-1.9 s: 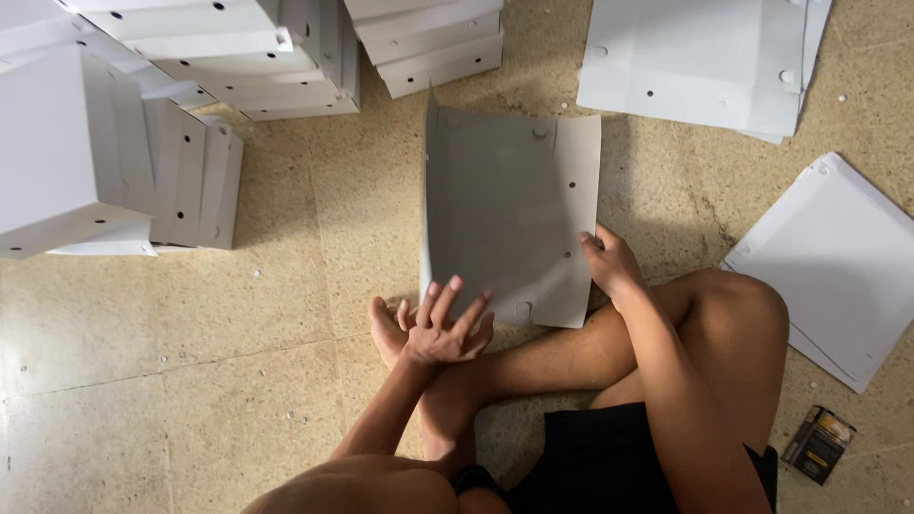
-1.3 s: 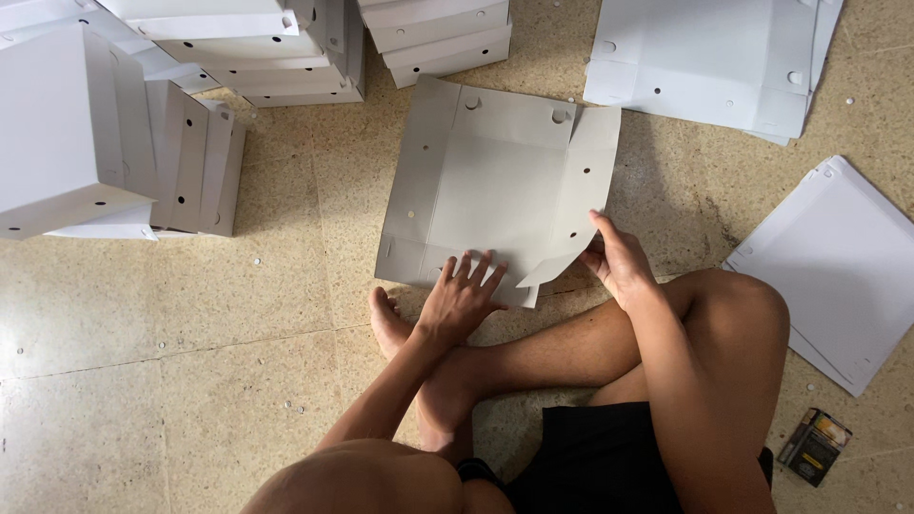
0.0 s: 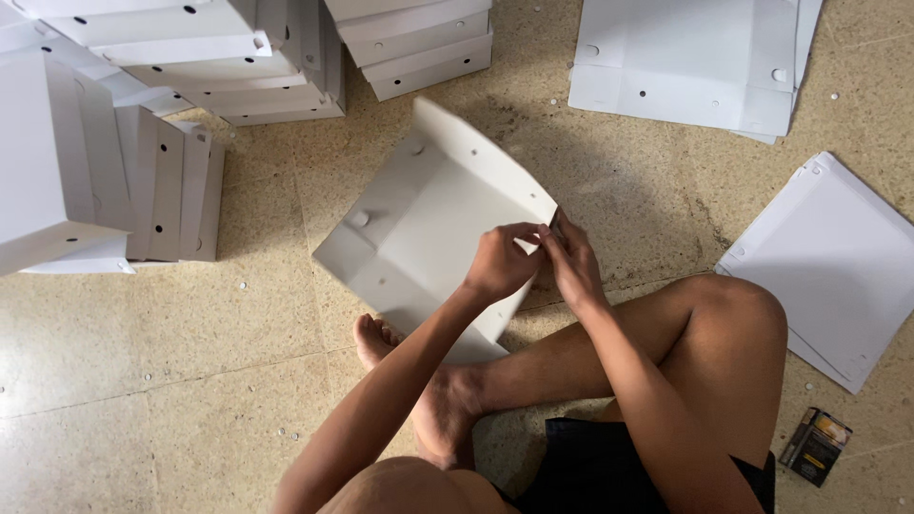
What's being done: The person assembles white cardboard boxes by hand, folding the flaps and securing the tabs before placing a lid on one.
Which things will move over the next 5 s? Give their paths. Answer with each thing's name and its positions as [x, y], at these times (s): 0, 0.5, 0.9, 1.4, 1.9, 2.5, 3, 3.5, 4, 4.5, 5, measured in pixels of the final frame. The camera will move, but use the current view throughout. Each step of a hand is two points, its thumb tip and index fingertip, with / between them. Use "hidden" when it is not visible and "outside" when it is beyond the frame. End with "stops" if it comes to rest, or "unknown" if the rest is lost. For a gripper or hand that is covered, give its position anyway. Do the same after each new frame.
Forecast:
white cardboard box base: [436, 228] [429, 232] [435, 230] [444, 230] [438, 233] [455, 223] [438, 202] [430, 190] [417, 210] [416, 223] [418, 221]
left hand: [544, 245]/[544, 231] [504, 239]/[516, 221] [521, 244]/[532, 225] [526, 240]/[530, 236] [523, 236]/[520, 216] [508, 345]/[509, 255] [501, 323]/[501, 274] [483, 298]/[490, 286] [486, 283]/[479, 270] stops
right hand: [534, 224]/[551, 207] [535, 237]/[535, 244] [534, 234]/[539, 249] [535, 236]/[538, 239] [533, 236]/[535, 230] [537, 228]/[542, 226] [525, 247]/[529, 234] [526, 239]/[529, 251] [496, 276]/[498, 251] stops

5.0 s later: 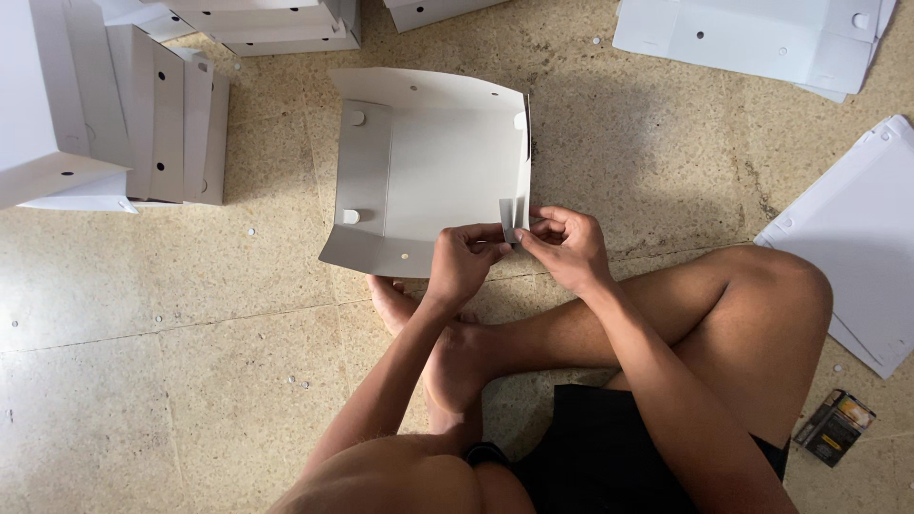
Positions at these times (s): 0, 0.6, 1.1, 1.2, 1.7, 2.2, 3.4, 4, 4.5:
white cardboard box base: [436, 171] [421, 180] [453, 181] [465, 179] [493, 139] [477, 145] [444, 205] [447, 204] [440, 212]
left hand: [509, 248]/[505, 226] [506, 243]/[505, 206] [446, 307]/[442, 214] [434, 313]/[443, 244] [491, 282]/[501, 213] [488, 247]/[494, 238] [526, 213]/[531, 202] [528, 203]/[532, 200] [527, 198]/[525, 203]
right hand: [519, 234]/[526, 211] [504, 228]/[501, 208] [575, 182]/[567, 181] [592, 173]/[586, 167] [563, 201]/[567, 210] [566, 185]/[574, 181] [536, 203]/[538, 211] [533, 202]/[535, 208] [525, 206]/[535, 205]

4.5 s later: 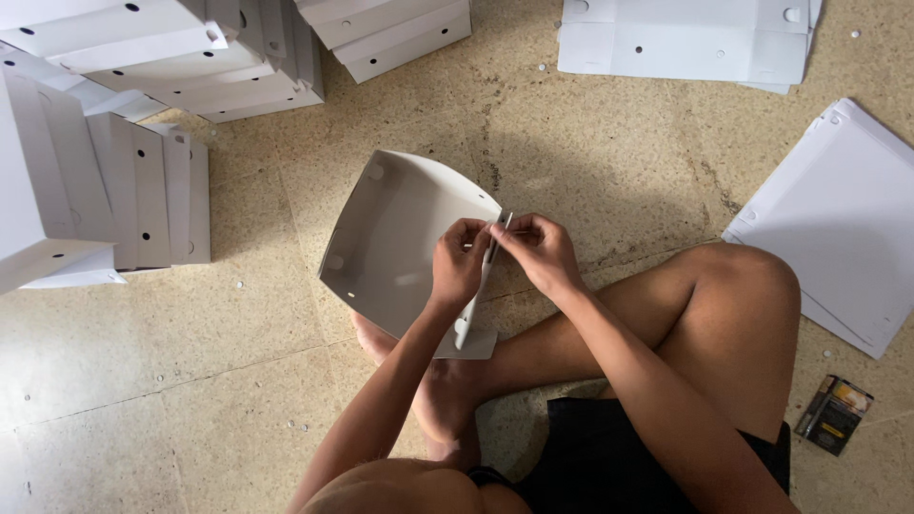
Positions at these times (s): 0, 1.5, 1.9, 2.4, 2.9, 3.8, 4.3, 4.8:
white cardboard box base: [410, 247] [433, 212] [449, 218] [457, 203] [426, 230] [410, 234] [396, 237] [430, 226]
left hand: [490, 225]/[490, 228] [502, 341]/[490, 276] [491, 321]/[495, 315] [478, 308]/[482, 307] [493, 275]/[489, 269] [484, 269]/[482, 267] [492, 269]/[481, 252] [425, 284]/[342, 242]
right hand: [489, 232]/[500, 229] [515, 191]/[523, 188] [514, 267]/[524, 276] [525, 252]/[529, 261] [502, 272]/[511, 250] [487, 279]/[495, 249] [482, 271]/[476, 261] [529, 236]/[521, 237]

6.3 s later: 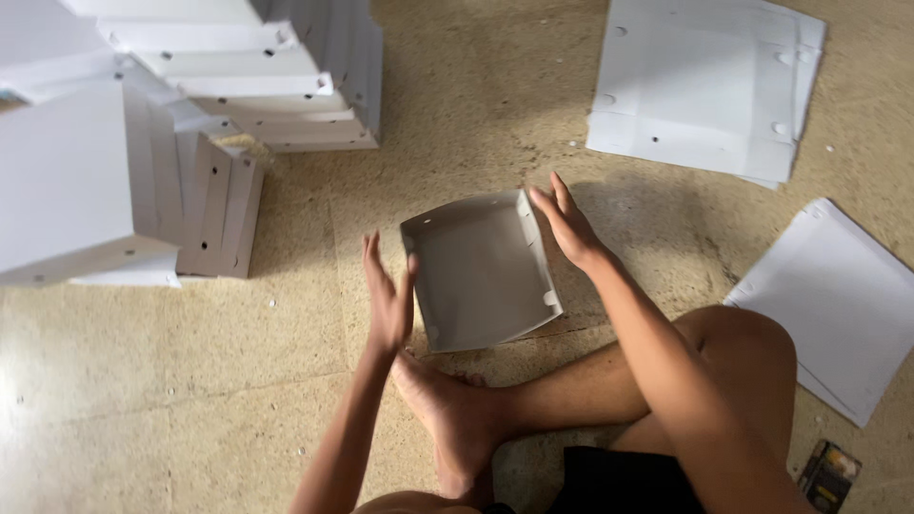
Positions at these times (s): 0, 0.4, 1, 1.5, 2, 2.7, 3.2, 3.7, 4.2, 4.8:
white cardboard box base: [480, 270] [458, 250] [383, 226] [338, 244] [318, 255] [320, 257] [324, 258] [327, 259] [336, 236] [336, 236]
white cardboard lid sheet: [825, 307] [825, 307] [825, 307] [825, 307] [832, 314] [870, 320] [884, 324] [873, 332] [869, 340] [899, 348]
left hand: [427, 262]/[380, 236] [460, 359]/[447, 317] [442, 327]/[419, 290] [442, 339]/[408, 308] [451, 341]/[438, 307] [445, 341]/[437, 312] [443, 342]/[436, 313] [441, 341]/[427, 316] [557, 324]/[596, 301] [852, 342]/[825, 331]
right hand: [523, 201]/[546, 179] [565, 329]/[570, 325] [745, 280]/[835, 297] [743, 278]/[818, 292] [764, 301]/[781, 284] [803, 322]/[801, 311] [805, 334]/[804, 324] [836, 331]/[823, 331] [853, 352]/[868, 350] [862, 384]/[891, 374]

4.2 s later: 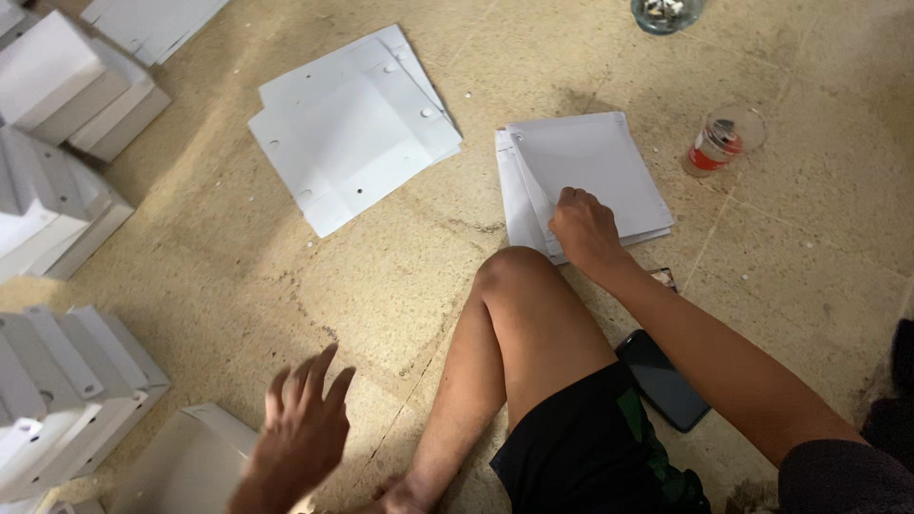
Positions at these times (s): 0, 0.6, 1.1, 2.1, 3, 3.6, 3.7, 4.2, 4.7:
white cardboard lid sheet: [590, 181] [614, 168] [604, 166] [357, 318] [307, 372] [297, 386] [306, 378] [286, 388] [266, 385]
left hand: [342, 410]/[351, 367] [560, 207]/[550, 210] [547, 187]/[547, 193] [277, 418]/[270, 381] [362, 431]/[365, 421] [377, 396]/[383, 394] [380, 398]/[385, 394] [362, 397]/[360, 396] [357, 391]/[354, 392]
right hand: [567, 212]/[572, 203] [570, 239]/[577, 218] [623, 223]/[605, 192] [410, 326]/[420, 327] [390, 357]/[396, 345] [365, 362]/[381, 359] [370, 358]/[379, 358] [374, 389]/[373, 379] [371, 379]/[366, 371]

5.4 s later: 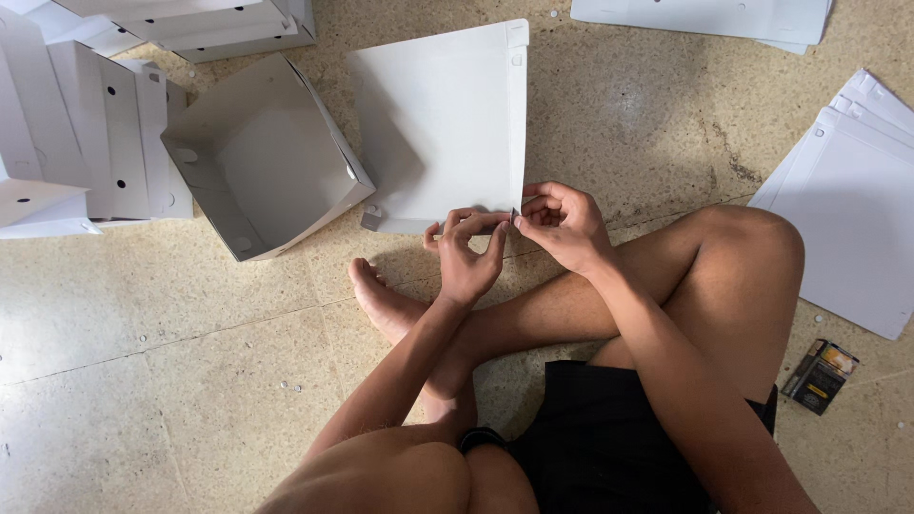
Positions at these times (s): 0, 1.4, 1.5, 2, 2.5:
white cardboard lid sheet: [440, 128] [428, 173] [428, 178] [429, 184] [470, 202]
left hand: [507, 222]/[510, 218] [504, 236]/[509, 220] [504, 237]/[504, 217] [495, 236]/[500, 220] [492, 256]/[509, 219]
right hand: [514, 226]/[517, 197] [513, 234]/[515, 220] [512, 236]/[516, 221] [506, 233]/[515, 229] [553, 165]/[557, 153]

